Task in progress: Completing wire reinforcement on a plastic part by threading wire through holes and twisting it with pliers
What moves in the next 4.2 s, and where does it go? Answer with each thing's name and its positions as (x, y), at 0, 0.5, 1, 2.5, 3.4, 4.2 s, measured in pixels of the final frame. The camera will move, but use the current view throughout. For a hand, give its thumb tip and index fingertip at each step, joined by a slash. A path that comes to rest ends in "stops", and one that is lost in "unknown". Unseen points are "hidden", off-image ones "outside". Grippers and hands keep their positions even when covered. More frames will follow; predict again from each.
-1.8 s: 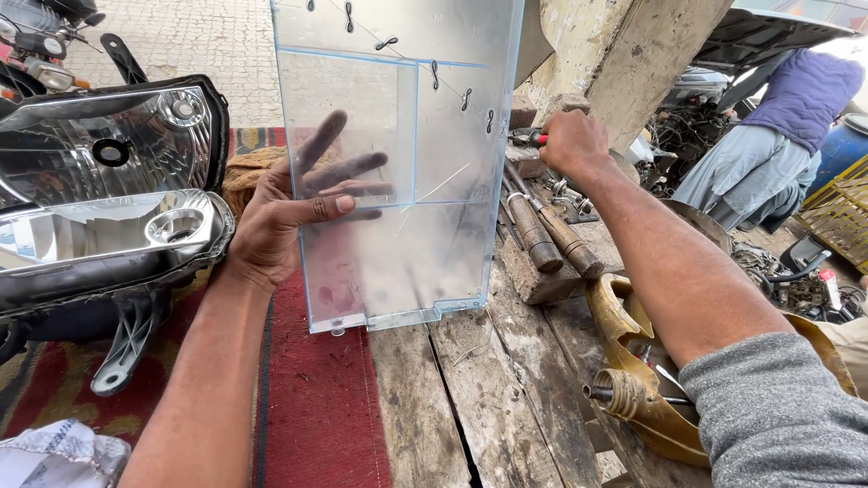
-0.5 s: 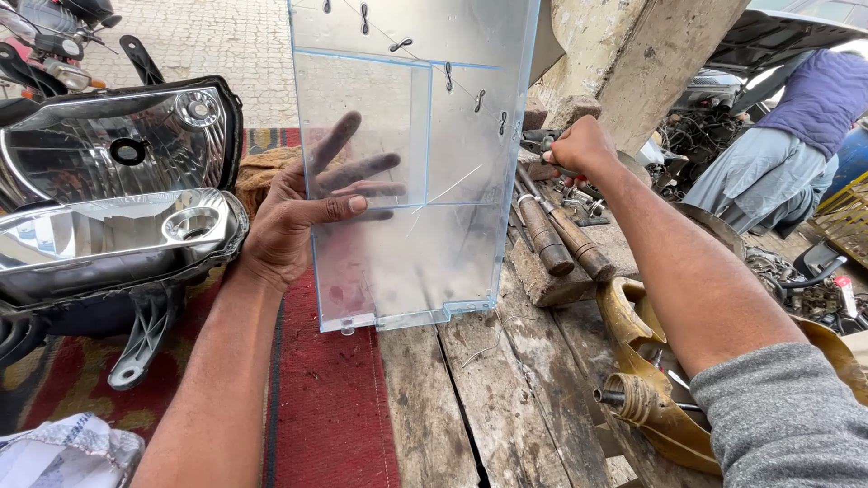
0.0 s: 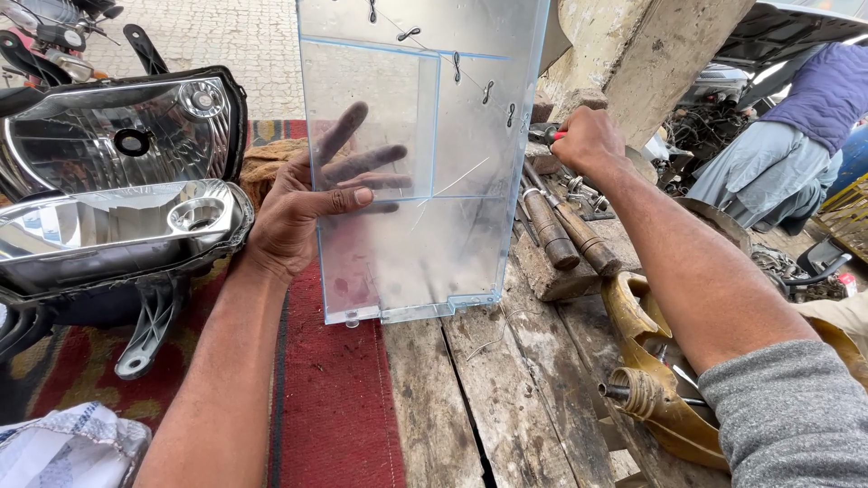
translucent blue-edged plastic panel: (418, 108) (420, 110) (423, 118) (420, 131) (419, 111) (422, 113)

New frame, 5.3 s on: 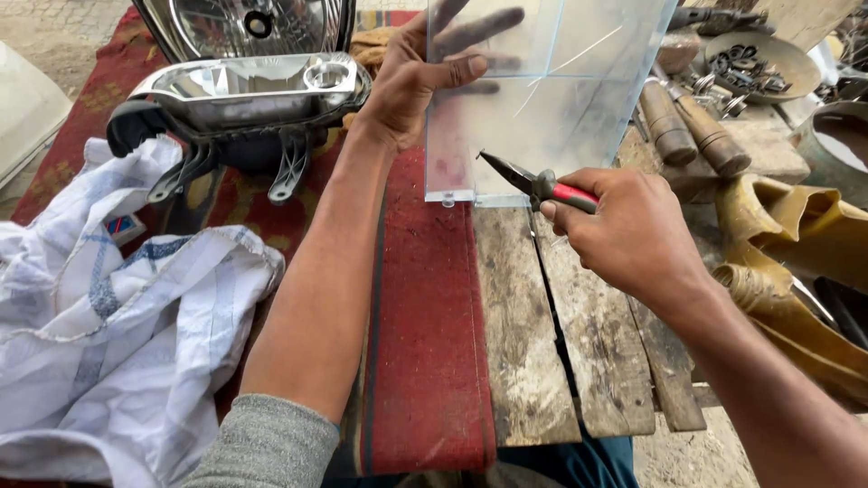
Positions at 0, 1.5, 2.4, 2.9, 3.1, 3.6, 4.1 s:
translucent blue-edged plastic panel: (545, 54) (548, 71) (553, 47) (558, 21) stops
red-handled needle-nose pliers: (542, 186) (530, 202) stops
left hand: (490, 65)/outside (492, 74)/(497, 28) (495, 75)/(508, 18) (493, 80)/(511, 33) stops
right hand: (543, 209)/(548, 198) (531, 222)/(533, 235) (533, 221)/(533, 239) (537, 227)/(532, 231) (540, 227)/(534, 220) stops

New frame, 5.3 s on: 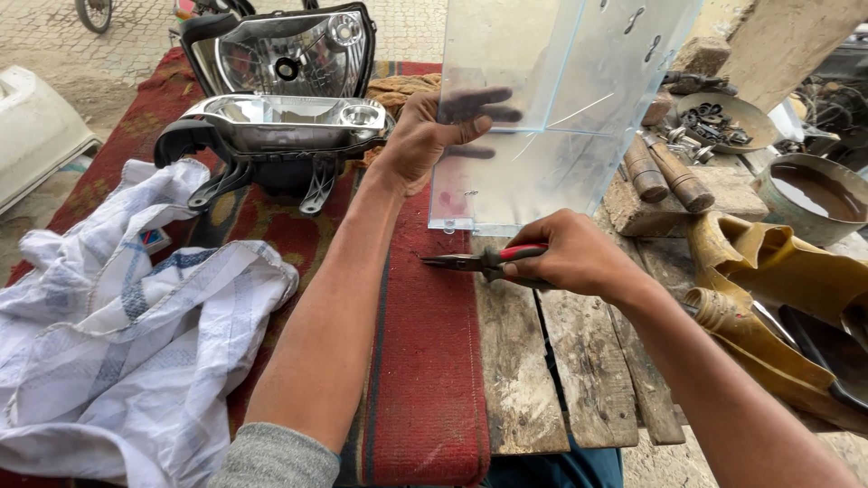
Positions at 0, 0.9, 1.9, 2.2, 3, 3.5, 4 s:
translucent blue-edged plastic panel: (549, 76) (551, 64) (544, 86) (535, 107) stops
small bent wire staple: (471, 192) (491, 187) (473, 189) (468, 192) stops
right hand: (509, 269)/(513, 267) (740, 161)/(789, 185) (496, 215)/(506, 212) (484, 232)/(498, 209) (525, 231)/(468, 194) (539, 208)/(465, 191) (533, 207)/(470, 190)

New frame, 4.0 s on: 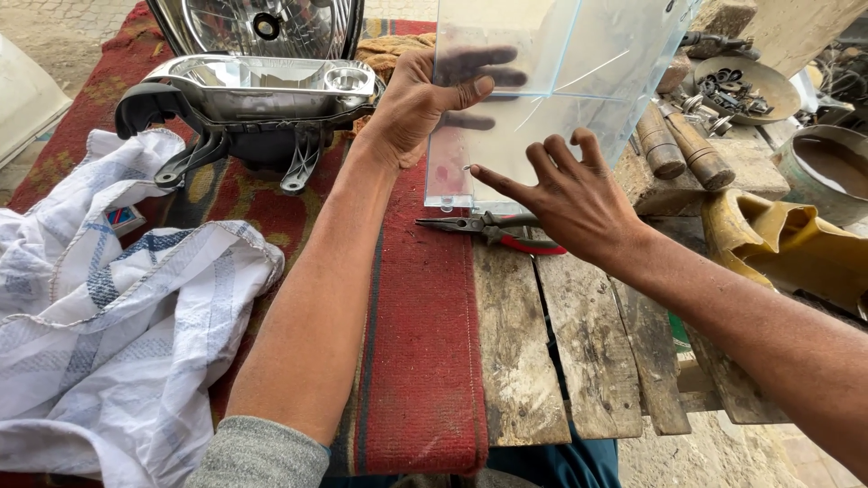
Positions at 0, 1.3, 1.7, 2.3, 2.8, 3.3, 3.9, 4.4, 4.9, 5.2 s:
translucent blue-edged plastic panel: (552, 57) (565, 41) (562, 34) (568, 23) (578, 5) outside outside outside outside outside
red-handled needle-nose pliers: (486, 226) (486, 226) (486, 226) (490, 225) (499, 235) (594, 187) outside (688, 57) (659, 76) (676, 60)
small bent wire staple: (469, 167) (478, 164) (477, 163) (480, 159) (485, 157) (486, 158) (504, 151) (519, 143) (522, 135) (512, 140)
left hand: (498, 83)/(515, 53) (502, 82)/(521, 55) (501, 79)/(520, 52) (503, 78)/(521, 51) (511, 73)/(518, 44) (511, 75)/(519, 42) (513, 78)/(522, 44) (527, 73)/(521, 35) (529, 66)/(518, 30) (521, 68)/(513, 33)
right hand: (542, 181)/(473, 161) (520, 210)/(480, 177) (516, 209)/(480, 173) (500, 253)/(502, 215) (527, 259)/(509, 223) (616, 205)/(593, 181) (831, 12)/outside (697, 82)/(694, 83) (671, 81)/(661, 87) (682, 72)/(677, 73)

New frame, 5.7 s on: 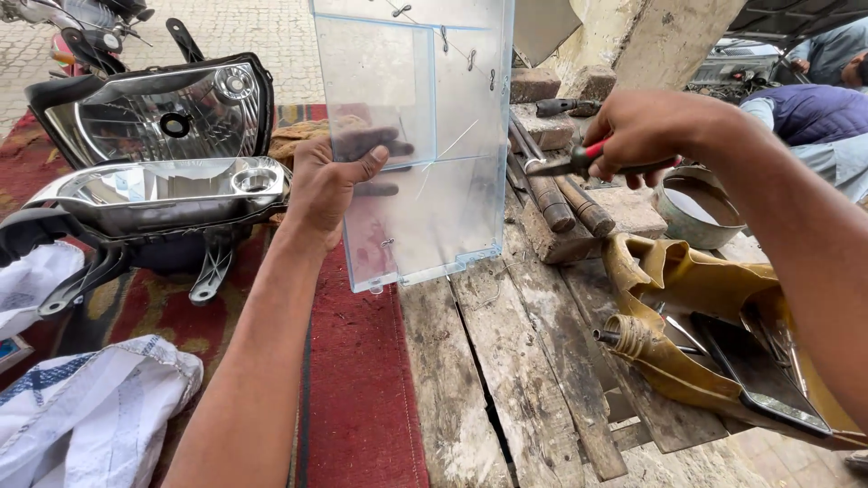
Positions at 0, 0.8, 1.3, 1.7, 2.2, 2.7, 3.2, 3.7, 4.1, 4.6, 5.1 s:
translucent blue-edged plastic panel: (418, 88) (397, 220) (398, 241) stops
red-handled needle-nose pliers: (580, 161) (548, 204) (534, 182) (533, 165) (541, 124) (453, 165) (472, 170) (454, 186) (441, 192) (453, 196) (453, 199)
length of thin metal wire: (496, 296) (496, 296) (496, 296) (490, 240) (479, 153) (373, 115) (402, 134) (398, 141) (393, 149) (408, 149) (402, 144)
small bent wire staple: (387, 243) (364, 298) (363, 307) stops
left hand: (390, 150)/(396, 134) (361, 214)/(360, 210) (375, 247)/(335, 209) (542, 295)/(530, 287) (462, 161)/(469, 163) (391, 127)/(405, 129) (419, 126)/(430, 145) (413, 131)/(419, 149) (405, 142)/(405, 160) stops
right hand: (595, 171)/(585, 166) (562, 223)/(545, 205) (545, 202)/(533, 182) (541, 187)/(538, 159) (518, 141)/(519, 134) (443, 177)/(444, 153) (456, 184)/(456, 167) (434, 196)/(434, 178) (424, 202)/(426, 187) (437, 203)/(437, 184) (436, 208)/(435, 188)

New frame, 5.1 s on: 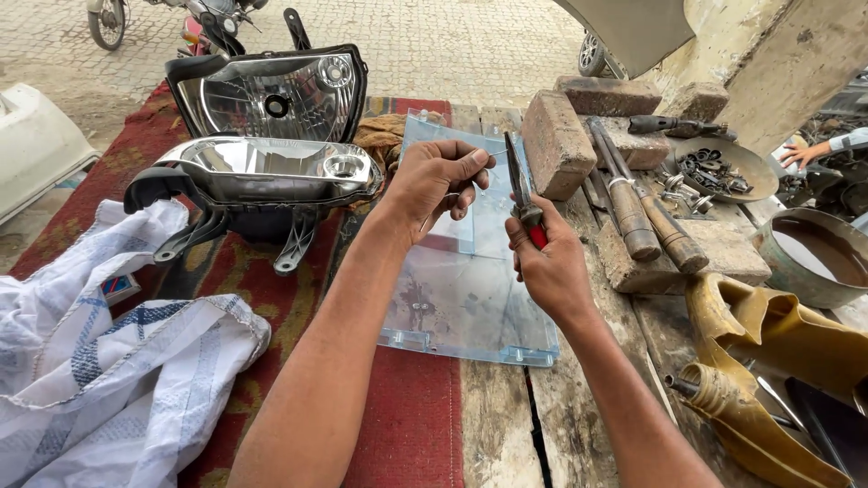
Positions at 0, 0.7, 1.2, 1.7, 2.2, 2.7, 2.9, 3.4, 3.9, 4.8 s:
red-handled needle-nose pliers: (529, 214) (511, 219) (522, 218) (524, 220) (520, 221) (523, 222) (526, 220) (518, 219) (520, 221) (527, 219)
length of thin metal wire: (492, 155) (483, 155) (495, 158) (497, 158) (495, 162) (469, 208) (466, 207) (476, 197) (483, 189) (471, 204)
left hand: (487, 150)/(487, 164) (485, 145)/(482, 162) (495, 148)/(493, 163) (495, 148)/(495, 162) (494, 154)/(491, 167) (504, 173)/(499, 181) (493, 167)/(493, 174) (501, 164)/(500, 176) (499, 169)/(500, 176) (498, 173)/(500, 179)
right hand: (510, 221)/(511, 200) (502, 222)/(489, 215) (513, 226)/(520, 192) (492, 221)/(505, 210) (498, 221)/(503, 203) (502, 220)/(503, 218) (505, 216)/(508, 203) (497, 221)/(501, 198) (494, 222)/(500, 211) (504, 217)/(507, 207)

